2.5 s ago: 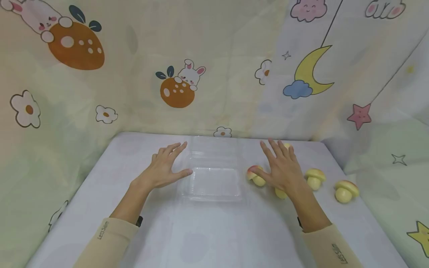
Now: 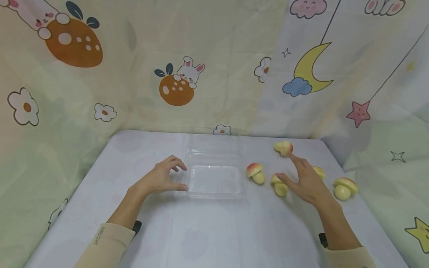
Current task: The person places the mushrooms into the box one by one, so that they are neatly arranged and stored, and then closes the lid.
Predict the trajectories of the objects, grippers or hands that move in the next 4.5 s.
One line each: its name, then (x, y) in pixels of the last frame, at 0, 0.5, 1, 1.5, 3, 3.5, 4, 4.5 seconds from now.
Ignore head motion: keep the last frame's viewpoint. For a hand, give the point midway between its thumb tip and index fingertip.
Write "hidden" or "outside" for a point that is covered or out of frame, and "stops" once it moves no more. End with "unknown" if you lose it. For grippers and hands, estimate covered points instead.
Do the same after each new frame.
yellow toy mushroom with red-tinted cap: (280, 185) (280, 185) (280, 185) (280, 185) (281, 172) (281, 170) (278, 166) (274, 160)
right hand: (287, 165) (288, 170) (286, 173) (283, 173) (283, 167) (285, 164) (283, 160) (279, 156)

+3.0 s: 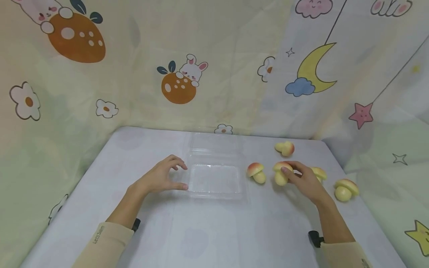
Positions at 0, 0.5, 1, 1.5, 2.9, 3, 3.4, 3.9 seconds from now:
yellow toy mushroom with red-tinted cap: (282, 173) (283, 170) (280, 166) (276, 161) (262, 154) (262, 153) (257, 155) (252, 155)
right hand: (285, 167) (287, 164) (285, 161) (280, 156) (266, 148) (265, 147) (261, 148) (255, 149)

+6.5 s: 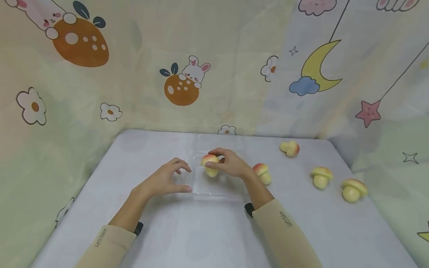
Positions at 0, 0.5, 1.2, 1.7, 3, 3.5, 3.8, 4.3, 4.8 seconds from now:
right hand: (208, 160) (204, 166) (200, 166) (204, 163) (241, 162) (250, 162) (258, 163) (272, 163) (282, 164)

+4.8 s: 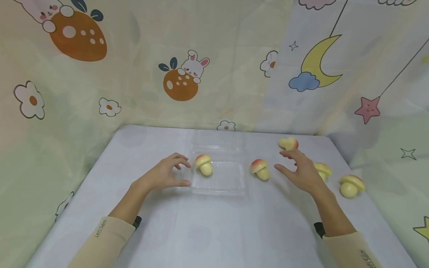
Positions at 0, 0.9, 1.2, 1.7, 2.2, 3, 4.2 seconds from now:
yellow toy mushroom with red-tinted cap: (260, 169) (260, 169) (260, 169) (259, 170) (260, 169) (265, 163) (254, 152)
right hand: (281, 160) (268, 165) (267, 167) (263, 168) (263, 168) (268, 162) (258, 153)

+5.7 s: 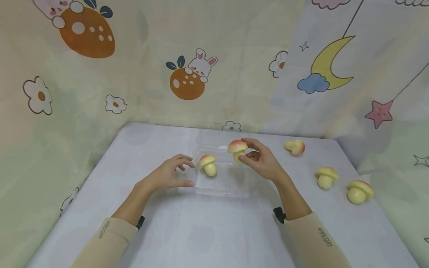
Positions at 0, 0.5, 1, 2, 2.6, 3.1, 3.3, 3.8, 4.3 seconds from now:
yellow toy mushroom with red-tinted cap: (237, 150) (231, 152) (227, 157) (224, 165) stops
right hand: (241, 150) (234, 152) (228, 156) (226, 164) (226, 164) (227, 158) (229, 157) (241, 157) (260, 154)

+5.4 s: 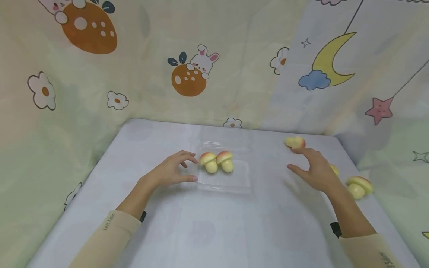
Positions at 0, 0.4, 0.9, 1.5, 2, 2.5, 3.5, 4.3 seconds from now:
yellow toy mushroom with pale cap: (332, 171) (332, 171) (332, 171) (332, 171) (332, 171) (326, 174) (318, 162) (298, 157)
right hand: (294, 160) (305, 160) (319, 162) (327, 165) (327, 168) (325, 170) (321, 159) (300, 154)

